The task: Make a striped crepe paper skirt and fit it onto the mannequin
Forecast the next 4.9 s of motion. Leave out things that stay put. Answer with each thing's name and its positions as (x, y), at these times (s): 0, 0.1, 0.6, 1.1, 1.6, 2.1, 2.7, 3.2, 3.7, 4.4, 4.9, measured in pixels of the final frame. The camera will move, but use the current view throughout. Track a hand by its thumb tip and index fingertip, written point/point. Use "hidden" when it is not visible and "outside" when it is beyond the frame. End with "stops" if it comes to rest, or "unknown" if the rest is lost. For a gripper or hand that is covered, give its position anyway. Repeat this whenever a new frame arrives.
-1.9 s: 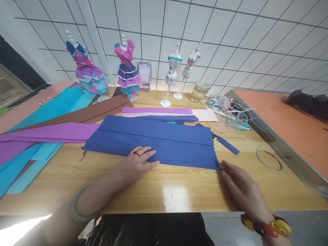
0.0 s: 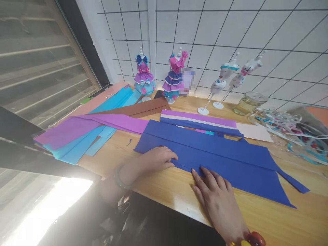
left hand: (173, 164)/(177, 162) (167, 162)/(173, 160) (143, 152)/(147, 148) (140, 151)/(145, 143) (140, 152)/(146, 144) (139, 150)/(145, 145) (139, 151)/(143, 144) (137, 151)/(143, 143) (178, 189)/(177, 165) (164, 177)/(157, 158) (135, 146)/(133, 136)

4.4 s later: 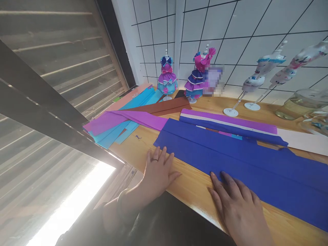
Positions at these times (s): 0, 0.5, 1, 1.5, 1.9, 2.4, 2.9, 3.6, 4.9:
left hand: (180, 172)/(175, 154) (154, 139)/(153, 131) (155, 141)/(156, 133) (155, 143)/(158, 137) (158, 146)/(170, 146) (160, 152)/(176, 155) (163, 154)/(175, 155) (162, 153)/(176, 154) (160, 149)/(176, 154)
right hand: (213, 190)/(212, 175) (213, 191)/(212, 175) (213, 190)/(211, 175) (212, 190)/(211, 174) (213, 191)/(212, 175) (214, 190)/(212, 175) (173, 177)/(173, 160) (187, 192)/(193, 169) (207, 203)/(211, 179)

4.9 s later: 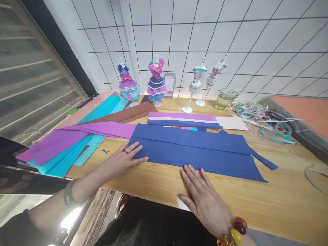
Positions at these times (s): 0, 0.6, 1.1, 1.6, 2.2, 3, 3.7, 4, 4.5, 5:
left hand: (132, 158)/(148, 158) (131, 159)/(148, 158) (127, 158)/(145, 158) (116, 160)/(132, 156) (113, 159)/(125, 154) (182, 188)/(181, 165) (180, 185)/(181, 165) (180, 184)/(181, 165) (177, 184)/(178, 165) (172, 184)/(176, 167)
right hand: (179, 195)/(179, 171) (200, 185)/(198, 171) (202, 187)/(199, 173) (202, 192)/(198, 175) (202, 190)/(198, 174) (201, 187)/(197, 172) (223, 191)/(221, 176) (247, 194)/(245, 180) (263, 197)/(261, 181) (267, 204)/(259, 190)

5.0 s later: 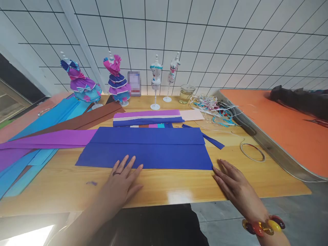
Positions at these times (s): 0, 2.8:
left hand: (140, 185)/(143, 167) (118, 136)/(118, 130)

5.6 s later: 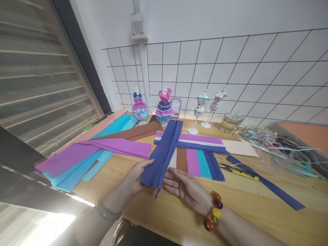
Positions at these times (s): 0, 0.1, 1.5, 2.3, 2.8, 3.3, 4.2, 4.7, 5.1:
wide dark blue crepe paper sheet: (164, 152) (166, 153) (176, 158) (176, 158) (175, 159) (174, 160) (176, 161) (176, 159) (176, 158)
yellow and black thread snips: (240, 172) (240, 172) (240, 172) (232, 168) (234, 182) (237, 211) (212, 201) (219, 241) outside
right hand: (173, 169)/(170, 171) (174, 172)/(171, 177) (196, 193)/(202, 208) (246, 178)/(235, 171) unknown

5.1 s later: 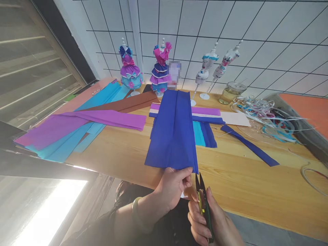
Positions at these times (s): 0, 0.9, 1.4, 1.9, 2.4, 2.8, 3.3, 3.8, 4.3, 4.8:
yellow and black thread snips: (203, 202) (203, 196) (203, 192) (203, 189) (203, 188) (203, 186) (202, 182) (202, 183) (210, 195) (215, 170)
left hand: (195, 168)/(188, 175) (200, 164)/(201, 163) (199, 165)/(197, 171) (198, 166)/(195, 173) (199, 166)/(196, 170) (198, 166)/(194, 175) (199, 166)/(198, 176) (197, 166)/(194, 175) (198, 161)/(199, 161) (194, 157)/(197, 155)
right hand: (207, 186)/(199, 219) (207, 180)/(193, 187) (206, 175)/(191, 187) (206, 175)/(197, 199) (204, 174)/(196, 192) (205, 172)/(196, 193) (204, 168)/(197, 191) (203, 169)/(197, 193) (213, 187)/(199, 198) (200, 166)/(201, 172)

